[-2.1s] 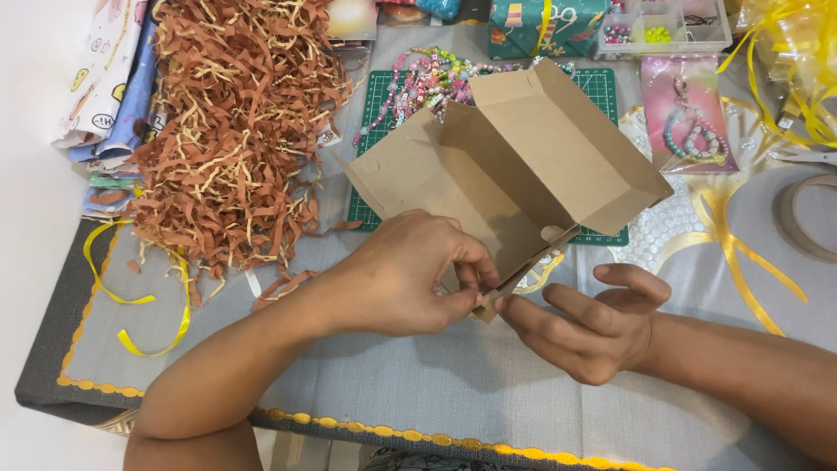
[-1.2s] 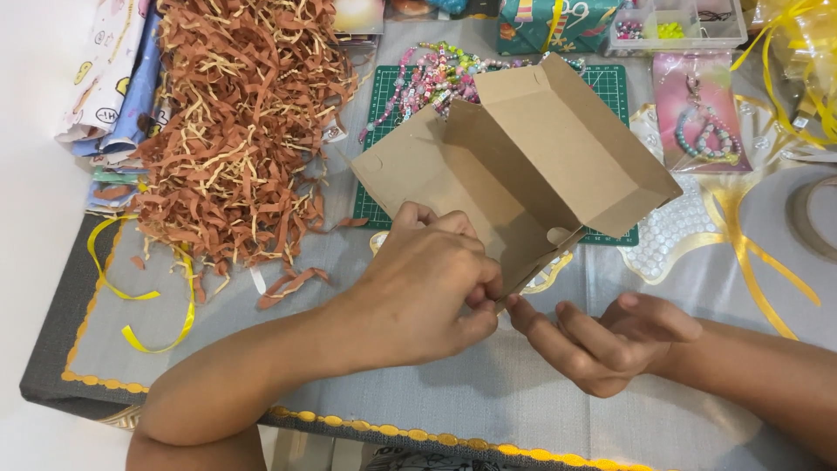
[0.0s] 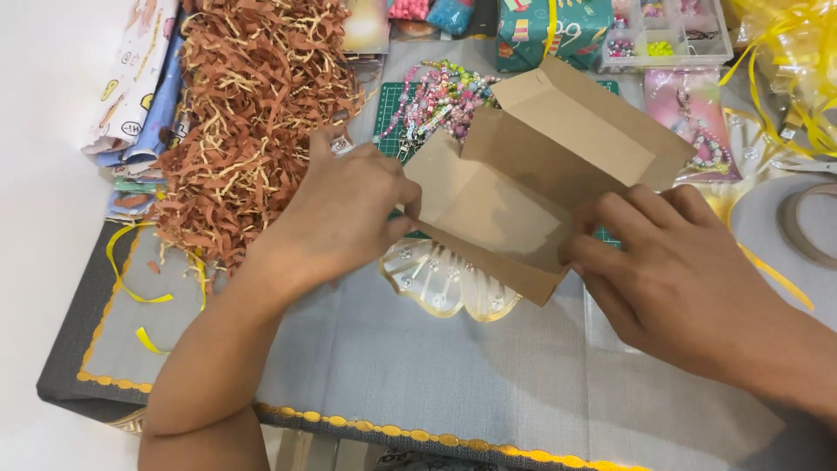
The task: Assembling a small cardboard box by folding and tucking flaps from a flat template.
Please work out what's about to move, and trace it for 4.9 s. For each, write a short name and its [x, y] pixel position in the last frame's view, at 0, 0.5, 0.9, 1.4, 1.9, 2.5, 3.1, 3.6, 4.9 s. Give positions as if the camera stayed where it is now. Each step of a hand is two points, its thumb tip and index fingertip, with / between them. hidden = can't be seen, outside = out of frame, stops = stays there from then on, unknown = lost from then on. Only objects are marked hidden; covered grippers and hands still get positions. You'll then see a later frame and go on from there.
brown cardboard box: [536, 183] [544, 275] [515, 219] [478, 211] [488, 197] [483, 199] [487, 204] [489, 192] [477, 184]
left hand: [410, 229]/[404, 223] [454, 297]/[510, 296] [440, 268]/[449, 265] [429, 236]/[431, 211] [516, 328]/[494, 269] [509, 347]/[519, 310] [457, 247]/[447, 262] [501, 249]/[487, 251] [512, 245]/[493, 252]
right hand: [587, 263]/[579, 262] [647, 247]/[674, 234] [630, 140]/[623, 142] [542, 385]/[521, 281] [593, 241]/[594, 255] [571, 283]/[591, 285] [562, 249]/[556, 262] [537, 316]/[543, 290] [533, 331]/[546, 262]

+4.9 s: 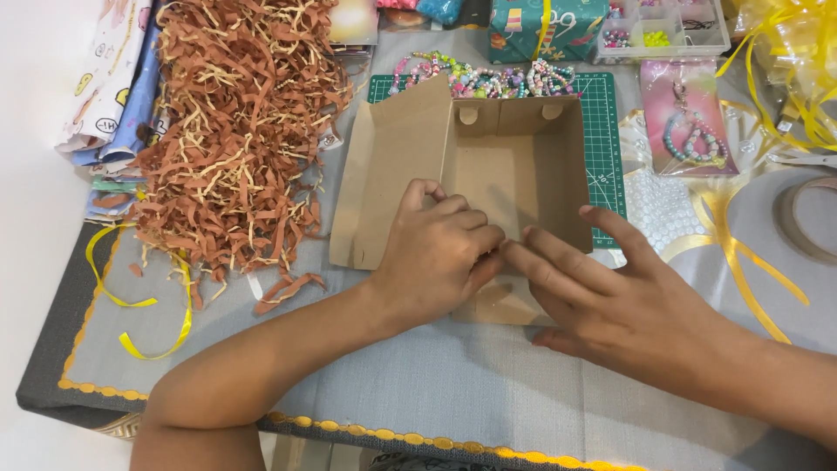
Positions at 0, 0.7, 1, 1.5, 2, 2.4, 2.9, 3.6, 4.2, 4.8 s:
brown cardboard box: [471, 183] [478, 176] [478, 176] [476, 176] [472, 187] [478, 196] [483, 198] [486, 198] [480, 194] [476, 190]
left hand: [507, 246]/[487, 254] [442, 251]/[453, 220] [463, 250]/[460, 250] [481, 245]/[481, 248] [494, 253]/[495, 256] [499, 258]/[498, 264] [507, 264]/[504, 269] [503, 267]/[496, 271] [503, 254]/[513, 259] [504, 247]/[509, 246]
right hand: [529, 334]/[542, 264] [562, 217]/[547, 210] [564, 219]/[552, 221] [562, 229]/[537, 236] [515, 256]/[512, 262] [511, 286]/[535, 305] [525, 293]/[534, 304] [521, 294]/[527, 301] [514, 269]/[519, 270] [532, 277]/[523, 268]

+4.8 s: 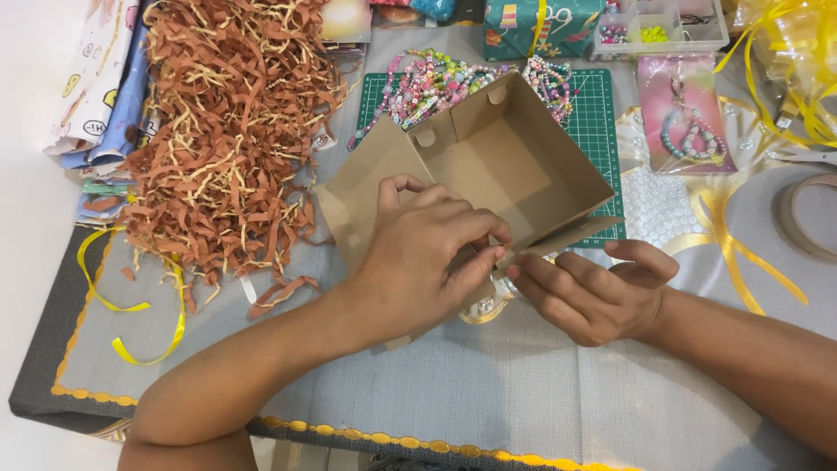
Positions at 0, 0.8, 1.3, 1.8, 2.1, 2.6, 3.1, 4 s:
brown cardboard box: [471, 190] [475, 192] [477, 195] [478, 192] [478, 192] [475, 189] [474, 189] [437, 169]
left hand: [499, 248]/[504, 247] [503, 268]/[503, 258] [523, 307]/[499, 260] [509, 305]/[487, 254] [531, 319]/[503, 261] [497, 261]/[495, 259] [492, 254]/[489, 256] [483, 221]/[486, 216]
right hand: [528, 279]/[519, 269] [512, 273]/[530, 269] [521, 258]/[527, 266] [507, 259]/[521, 255] [516, 275]/[526, 273] [513, 263]/[527, 259] [513, 244]/[533, 265] [545, 205]/[566, 184]

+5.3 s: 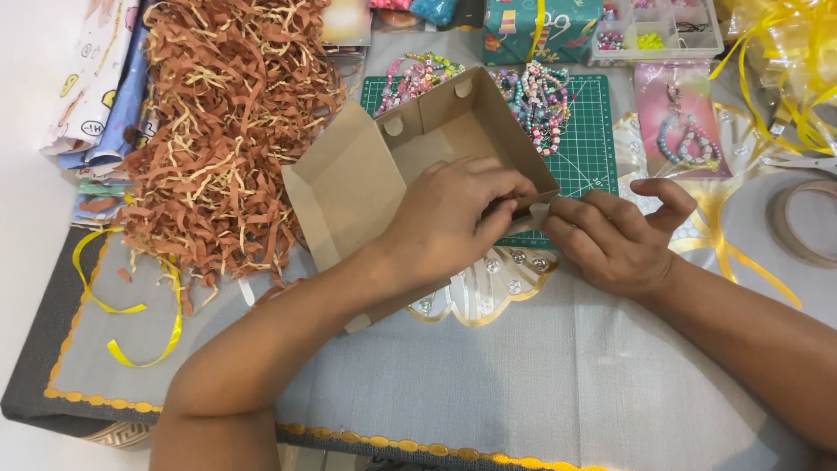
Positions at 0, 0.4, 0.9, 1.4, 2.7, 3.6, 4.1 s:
left hand: [508, 203]/[527, 201] [510, 210]/[523, 212] [510, 212]/[526, 207] [506, 209]/[525, 205] [511, 209]/[545, 196] [506, 214]/[530, 209] [533, 223]/[541, 217]
right hand: [552, 208]/[557, 222] [553, 218]/[557, 232] [553, 226]/[557, 234] [550, 222]/[564, 238] [549, 218]/[554, 228] [552, 220]/[567, 221] [550, 211]/[560, 224]

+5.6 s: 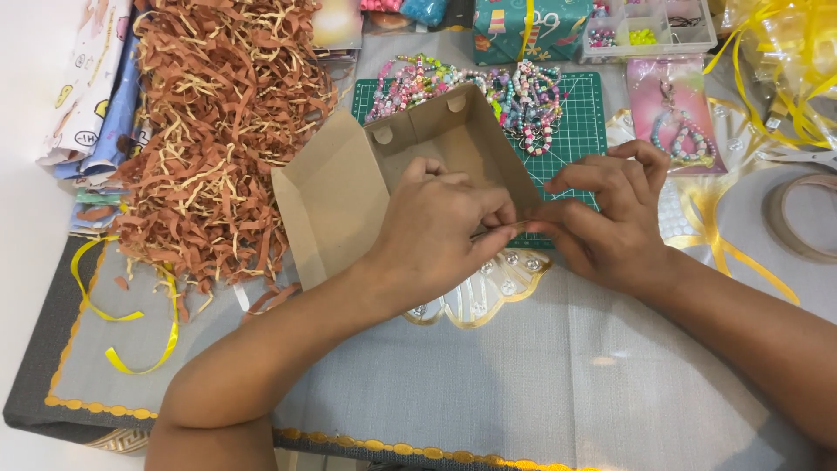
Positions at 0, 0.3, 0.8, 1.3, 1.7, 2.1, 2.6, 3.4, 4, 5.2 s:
brown cardboard box: [403, 190] [408, 185] [411, 184] [434, 207] [448, 242] [472, 294] [489, 220] [512, 150] [510, 159] [502, 201]
left hand: [512, 232]/[504, 230] [510, 228]/[510, 237] [507, 236]/[499, 242] [365, 120]/[349, 85] [394, 154]/[399, 143] [415, 161]/[462, 164] [380, 70]/[387, 75] [367, 136]/[400, 86] [423, 105]/[451, 103] [412, 81]/[421, 96]
right hand: [525, 218]/[540, 212] [543, 210]/[551, 203] [535, 207]/[544, 215] [550, 201]/[559, 193] [585, 321]/[561, 269] [566, 223]/[533, 201] [597, 185]/[621, 216] [642, 110]/[585, 110] [579, 148]/[563, 154] [568, 169]/[574, 192]

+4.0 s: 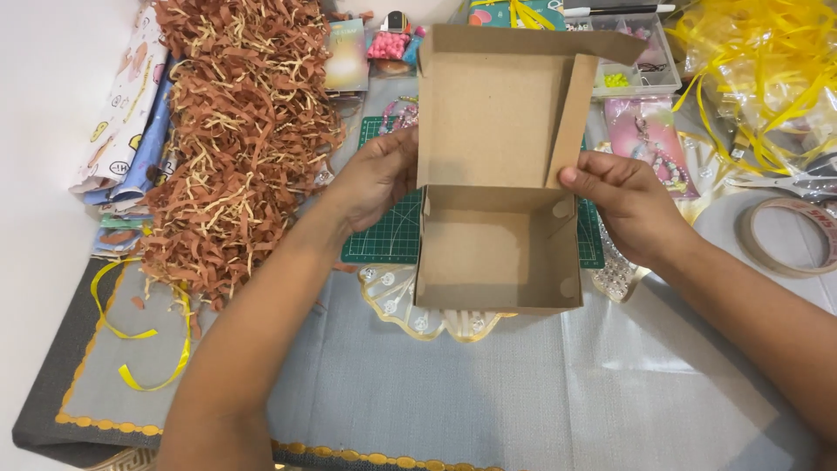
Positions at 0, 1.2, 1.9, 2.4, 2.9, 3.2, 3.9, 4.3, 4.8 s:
brown cardboard box: [504, 186] [496, 221] [508, 220] [496, 228] [502, 223] [512, 235] [513, 201] [496, 190] [498, 193]
left hand: [425, 139]/[449, 137] [417, 118]/[424, 130] [417, 117]/[405, 145] [424, 123]/[441, 123] [432, 129]/[442, 132] [443, 163]/[457, 172] [446, 184]/[441, 196] [425, 157]/[413, 176] [430, 174]/[427, 176]
right hand: [564, 175]/[550, 180] [555, 194]/[562, 215] [608, 101]/[583, 85] [595, 134]/[595, 168] [610, 129]/[600, 159] [628, 118]/[654, 181] [586, 141]/[593, 165] [546, 171]/[554, 181] [551, 173]/[558, 180]

